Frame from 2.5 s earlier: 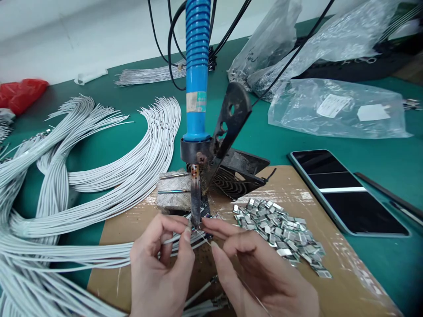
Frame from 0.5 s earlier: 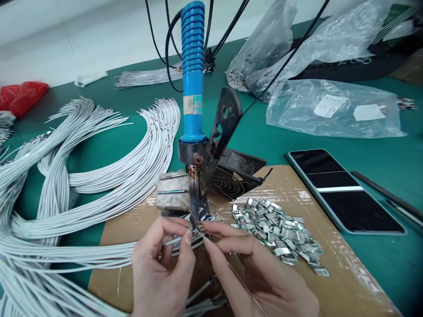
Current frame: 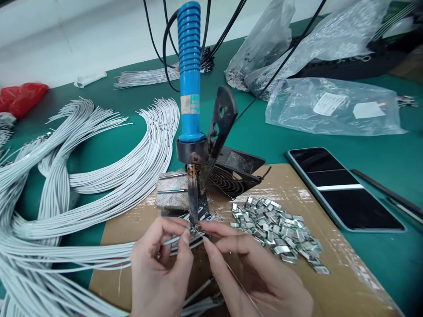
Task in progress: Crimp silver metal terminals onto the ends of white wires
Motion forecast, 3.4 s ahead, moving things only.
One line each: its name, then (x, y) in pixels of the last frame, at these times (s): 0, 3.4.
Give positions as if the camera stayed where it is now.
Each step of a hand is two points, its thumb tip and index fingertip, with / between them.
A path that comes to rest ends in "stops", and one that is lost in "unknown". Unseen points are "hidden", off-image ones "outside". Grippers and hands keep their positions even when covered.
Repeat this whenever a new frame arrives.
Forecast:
thin solder wire: (239, 282) outside
right hand: (208, 242)/(209, 259) (238, 268)/(240, 273)

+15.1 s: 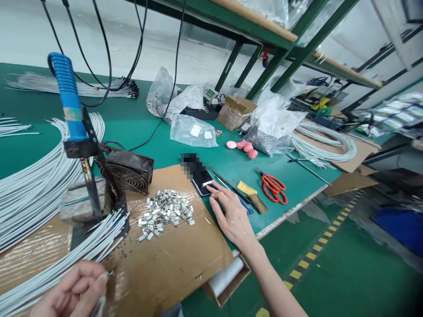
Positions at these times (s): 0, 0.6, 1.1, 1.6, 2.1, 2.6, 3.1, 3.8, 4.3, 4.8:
thin solder wire: hidden hidden hidden (139, 290) (138, 306) (131, 292) (174, 261) (152, 273) (139, 275) (150, 270)
white cable with metal connector end: hidden hidden (78, 305) outside (87, 311) outside (68, 295) (79, 297) (81, 296) (78, 293)
right hand: (205, 201)/(204, 193) (204, 202)/(204, 192) (179, 253)/(159, 253) (106, 285)/(96, 292) (110, 289)/(96, 301) (108, 278)/(109, 305) (147, 236)/(143, 239) (123, 263)/(115, 266) (119, 276)/(99, 281) (138, 256)/(127, 257)

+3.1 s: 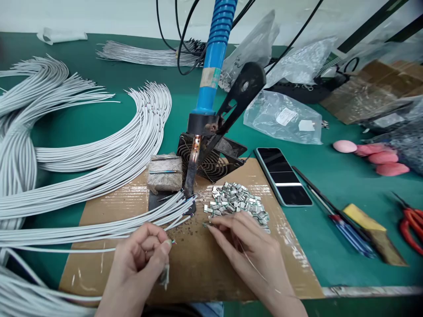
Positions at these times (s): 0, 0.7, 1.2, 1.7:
thin solder wire: (255, 267) (236, 271) (224, 267) (233, 266)
left hand: (177, 234)/(167, 250) (187, 241)/(174, 253) (192, 241)/(175, 256) (190, 238)/(173, 253)
right hand: (216, 224)/(214, 227) (197, 242)/(193, 243) (195, 253)/(186, 254) (212, 243)/(207, 241)

